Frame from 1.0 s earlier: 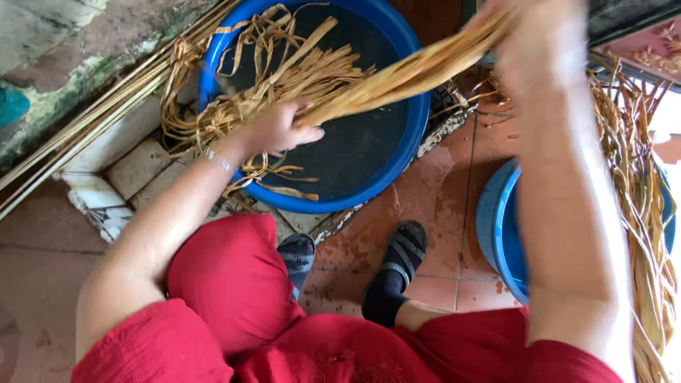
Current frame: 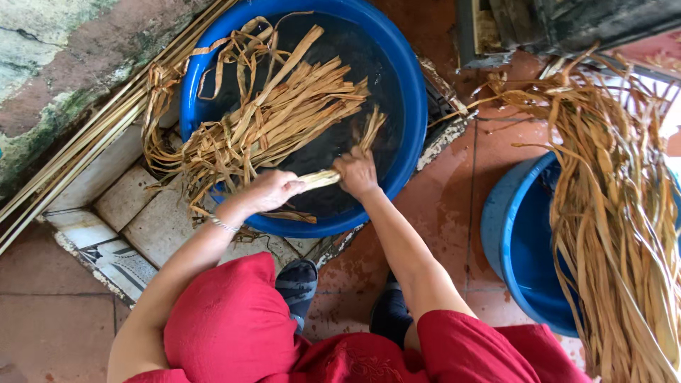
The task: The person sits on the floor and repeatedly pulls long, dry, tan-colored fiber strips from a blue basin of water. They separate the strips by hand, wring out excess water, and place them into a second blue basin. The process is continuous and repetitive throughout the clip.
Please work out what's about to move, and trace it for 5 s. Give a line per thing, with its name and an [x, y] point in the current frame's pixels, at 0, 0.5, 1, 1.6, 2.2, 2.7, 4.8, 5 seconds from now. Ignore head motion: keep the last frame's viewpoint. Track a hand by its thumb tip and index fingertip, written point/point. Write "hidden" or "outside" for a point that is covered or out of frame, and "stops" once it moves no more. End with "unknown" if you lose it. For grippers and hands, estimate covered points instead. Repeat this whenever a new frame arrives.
long bundle of tan fiber strips: [317, 179] [310, 122] [354, 150] [498, 180] [634, 275] hidden hidden hidden
loose bunch of tan fiber strips: [268, 119] [268, 119] [268, 119] [268, 119] [268, 119] [268, 119] [268, 119] [256, 111]
left hand: [305, 183]/[296, 192] [231, 150]/[221, 148] [274, 138]/[252, 133] [420, 115]/[417, 101] [426, 218]/[438, 206] [364, 175]/[362, 165] outside [262, 154]/[217, 91]
right hand: [338, 172]/[336, 166] [400, 119]/[399, 106] [439, 170]/[446, 171] [537, 270]/[572, 235] outside/[679, 377] [640, 369]/[654, 362] [467, 212]/[469, 198] [456, 204]/[456, 189]

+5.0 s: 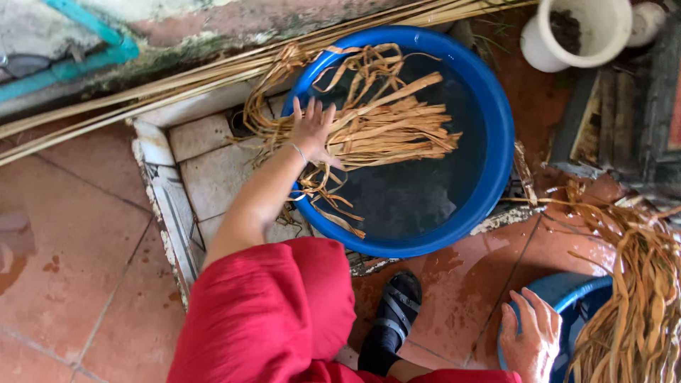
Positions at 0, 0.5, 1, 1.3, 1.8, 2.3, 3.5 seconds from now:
loose bunch of tan fiber strips: [356, 133] [362, 165] [407, 100] [338, 165] [342, 174] [342, 174] [334, 182]
left hand: [342, 171]/[331, 102] [344, 156]/[346, 155] [397, 91]/[410, 72] [298, 199]/[330, 169] [344, 126]/[350, 113] [383, 99]/[378, 106] [244, 210]/[241, 209]
right hand: [506, 305]/[513, 292] [489, 288]/[492, 275] [494, 313]/[499, 301] [493, 310]/[497, 299] [481, 289]/[484, 278] [488, 246]/[489, 241] [420, 202]/[424, 194]

